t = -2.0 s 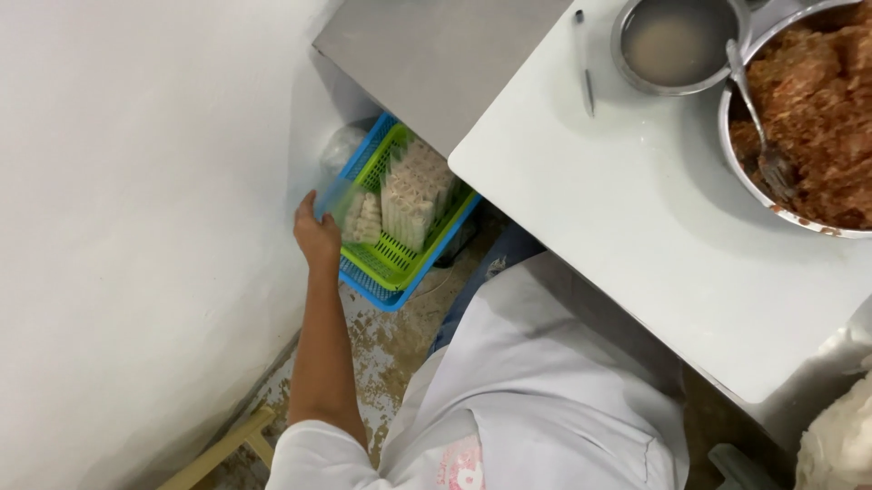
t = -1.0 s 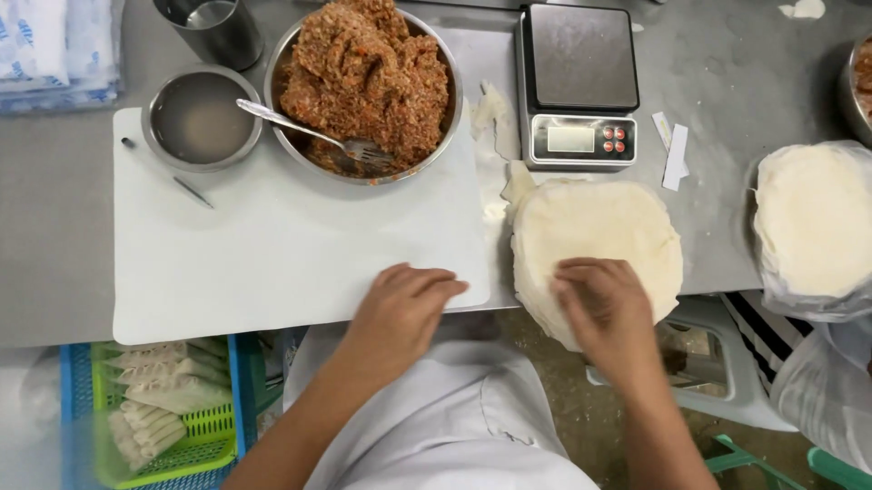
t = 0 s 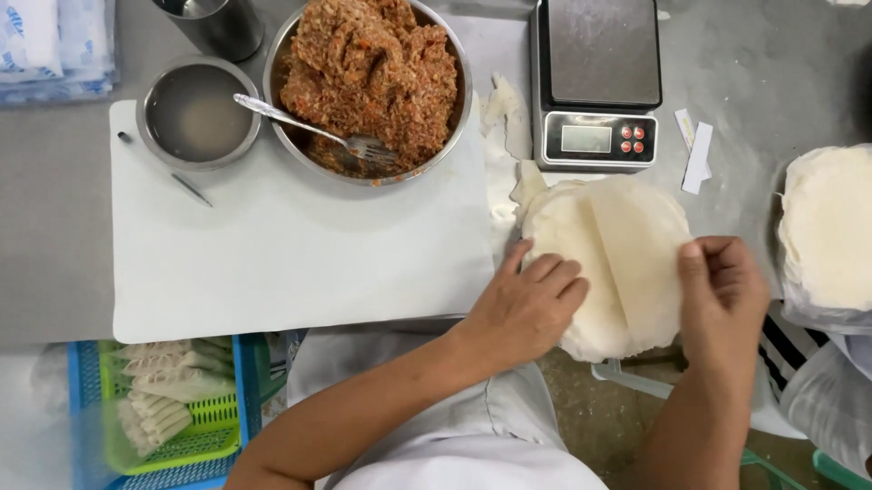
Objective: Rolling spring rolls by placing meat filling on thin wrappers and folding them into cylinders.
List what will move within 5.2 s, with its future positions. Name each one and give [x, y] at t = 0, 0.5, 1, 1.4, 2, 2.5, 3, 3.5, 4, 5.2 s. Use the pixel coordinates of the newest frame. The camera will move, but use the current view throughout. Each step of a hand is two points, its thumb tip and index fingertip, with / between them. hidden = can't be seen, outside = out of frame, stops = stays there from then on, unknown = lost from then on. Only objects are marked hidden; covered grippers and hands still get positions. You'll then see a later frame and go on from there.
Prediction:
thin round spring roll wrapper: [634, 261] [786, 248] [618, 277] [440, 280] [416, 274] [435, 312] [434, 316] [425, 273] [426, 270] [410, 277]
thin round spring roll wrapper: hidden hidden hidden hidden [431, 294] [377, 318] [351, 347] [182, 301] [113, 300] [113, 300]
left hand: [564, 298]/[587, 283] [600, 325]/[620, 276] [494, 278]/[479, 187] [422, 284]/[420, 245] [435, 302]/[433, 298] [359, 279]/[356, 294] [371, 300]/[362, 276] [171, 284]/[162, 265] [419, 309]/[417, 283] [442, 330]/[445, 333]
right hand: [686, 245]/[686, 252] [825, 233]/[833, 243] [728, 314]/[734, 276] [494, 320]/[478, 300] [495, 300]/[485, 294] [481, 314]/[482, 296] [462, 282]/[457, 294] [468, 249]/[469, 258] [491, 308]/[495, 292] [470, 310]/[475, 313]

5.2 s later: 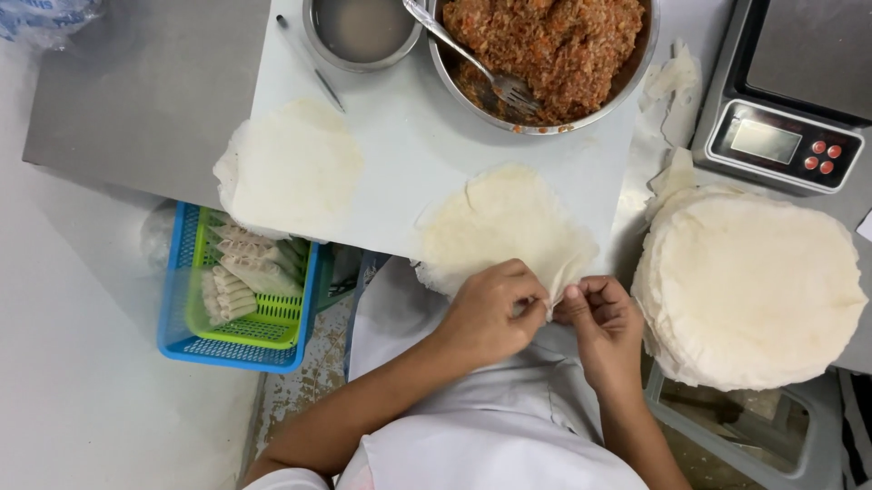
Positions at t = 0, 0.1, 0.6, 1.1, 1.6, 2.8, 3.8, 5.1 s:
thin round spring roll wrapper: [505, 238] [506, 237] [506, 238] [505, 236] [506, 220] [493, 250] [495, 240] [512, 302]
thin round spring roll wrapper: [561, 276] [558, 276] [552, 279] [545, 285] [518, 281] [341, 228] [273, 174] [273, 174]
left hand: [542, 298]/[543, 303] [531, 288]/[534, 293] [535, 274]/[538, 278] [526, 274]/[529, 275] [499, 254]/[499, 252] [316, 178]/[316, 172] [541, 269]/[533, 261] [506, 261]/[503, 254]
right hand: [571, 288]/[573, 293] [579, 287]/[577, 294] [575, 289]/[573, 290] [567, 282]/[566, 285] [555, 289]/[562, 291] [566, 235]/[567, 245] [584, 285]/[584, 290] [555, 282]/[556, 286]

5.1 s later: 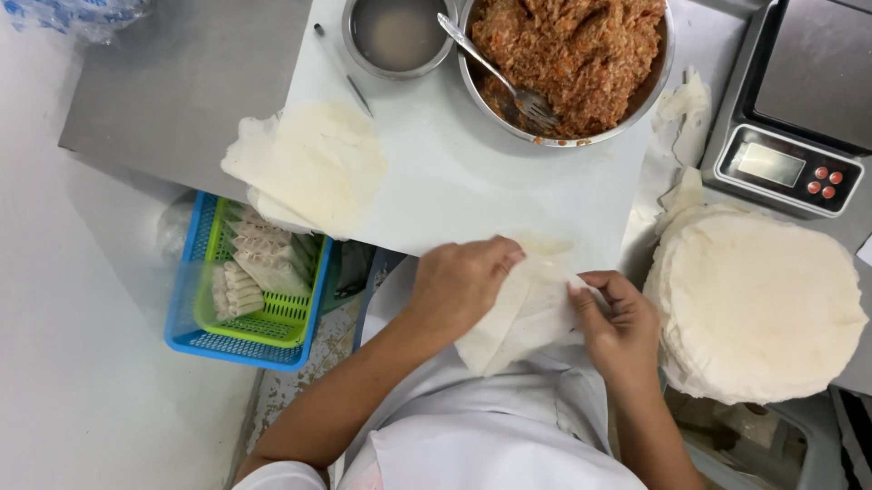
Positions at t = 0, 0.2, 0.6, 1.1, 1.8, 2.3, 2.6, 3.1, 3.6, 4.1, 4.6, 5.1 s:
thin round spring roll wrapper: [525, 306] [545, 272] [544, 302] [543, 308] [544, 314] [546, 304] [552, 305] [459, 247] [512, 199] [509, 192] [564, 259] [570, 267]
left hand: [524, 264]/[520, 258] [541, 274]/[537, 272] [547, 266]/[544, 266] [551, 270]/[548, 273] [548, 278]/[540, 269] [532, 263]/[530, 267] [541, 269]/[531, 263] [441, 196]/[449, 166] [484, 201]/[456, 141] [507, 222]/[506, 223] [530, 252]/[537, 204] [518, 225]/[523, 228]
right hand: [568, 289]/[569, 293] [562, 284]/[570, 278] [572, 275]/[573, 277] [545, 282]/[562, 280] [553, 282]/[562, 278] [576, 284]/[580, 283] [574, 288]/[579, 293] [755, 313]/[822, 340] [605, 249]/[628, 210] [556, 259]/[550, 247] [601, 260]/[590, 290] [602, 271]/[619, 256]

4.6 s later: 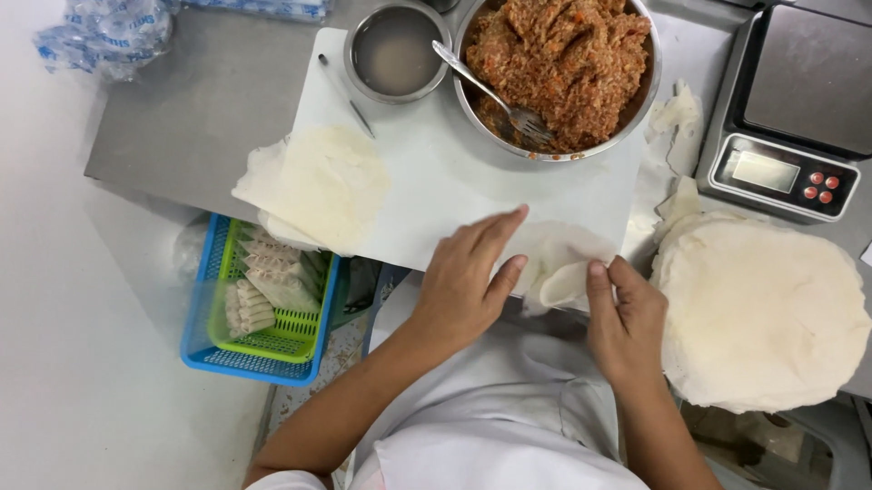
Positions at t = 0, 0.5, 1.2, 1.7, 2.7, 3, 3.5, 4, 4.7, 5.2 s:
metal fork: [493, 95] [493, 95] [493, 95] [493, 95] [488, 106] [493, 121] [498, 107] [511, 125] [495, 213] [470, 254]
thin round spring roll wrapper: [561, 268] [565, 276] [560, 258] [512, 255] [527, 227] stops
portion of meat filling: hidden hidden hidden hidden hidden hidden hidden hidden [542, 224] [521, 265]
left hand: [525, 263]/[530, 216] [510, 237]/[516, 240] [552, 259]/[557, 253] [467, 227]/[469, 202] [453, 100]/[465, 87] [484, 131]/[486, 127] [493, 104]/[502, 107] [488, 123]/[523, 117] [470, 211]/[499, 205] [442, 261]/[469, 258]
right hand: [597, 269]/[588, 298] [600, 280]/[615, 264] [590, 264]/[567, 238] [578, 234]/[584, 227] [480, 242]/[500, 189] [482, 245]/[499, 193] [564, 274]/[572, 239] [560, 269]/[566, 237] [557, 289]/[573, 251] [528, 289]/[550, 247]

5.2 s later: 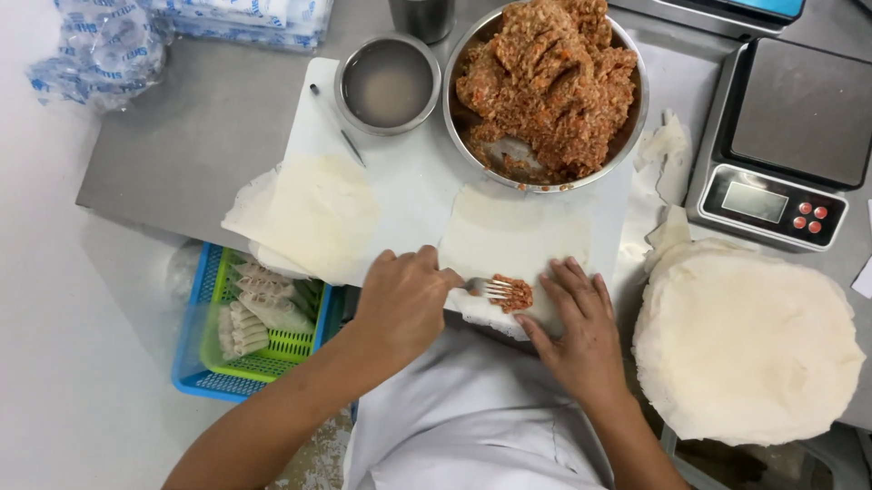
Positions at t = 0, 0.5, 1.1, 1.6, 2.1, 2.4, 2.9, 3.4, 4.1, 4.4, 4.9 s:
metal fork: [461, 283] [455, 276] [486, 151] [478, 270] [468, 225] [476, 161] [472, 168] stops
thin round spring roll wrapper: [515, 256] [515, 256] [515, 256] [515, 256] [515, 256] [515, 256] [517, 248] [518, 241] [525, 237] [521, 238] [533, 246]
portion of meat filling: [512, 293] [508, 295] [506, 293] [510, 292] [511, 291] [511, 291] [511, 291] [513, 278] [513, 269] [514, 266] [514, 261]
left hand: [432, 291]/[459, 288] [426, 278]/[446, 277] [476, 166]/[486, 163] [456, 260]/[475, 265] [434, 241]/[467, 239] [460, 174]/[475, 174] [469, 286]/[470, 265] [502, 280]/[506, 265] [455, 262]/[465, 242] [461, 247]/[466, 244] [467, 255]/[473, 238]
right hand: [519, 318]/[541, 276] [506, 317]/[537, 275] [507, 321]/[537, 276] [517, 322]/[551, 275] [523, 324]/[541, 284] [542, 354]/[548, 329] [577, 278]/[572, 285] [516, 285]/[513, 275] [523, 269]/[507, 253] [519, 274]/[494, 256] [583, 377]/[571, 355]

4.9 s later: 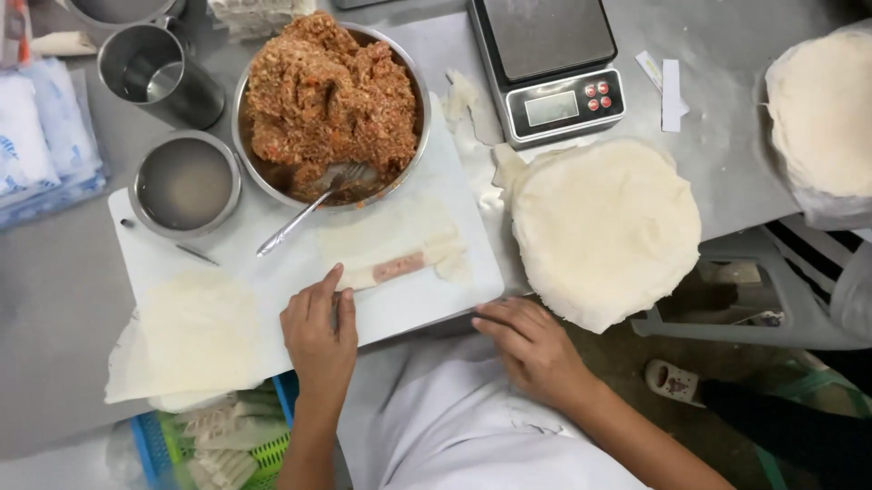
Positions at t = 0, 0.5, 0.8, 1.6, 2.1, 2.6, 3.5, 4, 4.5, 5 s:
left hand: [348, 291]/[345, 273] [343, 296]/[329, 272] [340, 295]/[325, 273] [335, 293]/[322, 272] [335, 294]/[329, 272] [338, 296]/[338, 284] [346, 315]/[344, 297] [332, 299]/[342, 290] [376, 302]/[381, 292] [387, 305]/[394, 292]
right hand: [497, 336]/[476, 324] [581, 342]/[569, 328] [817, 308]/[843, 292] [564, 362]/[570, 347] [561, 378]/[541, 359] [398, 295]/[371, 276] [425, 284]/[409, 268] [466, 255]/[460, 250] [428, 292]/[416, 290] [404, 302]/[398, 308]

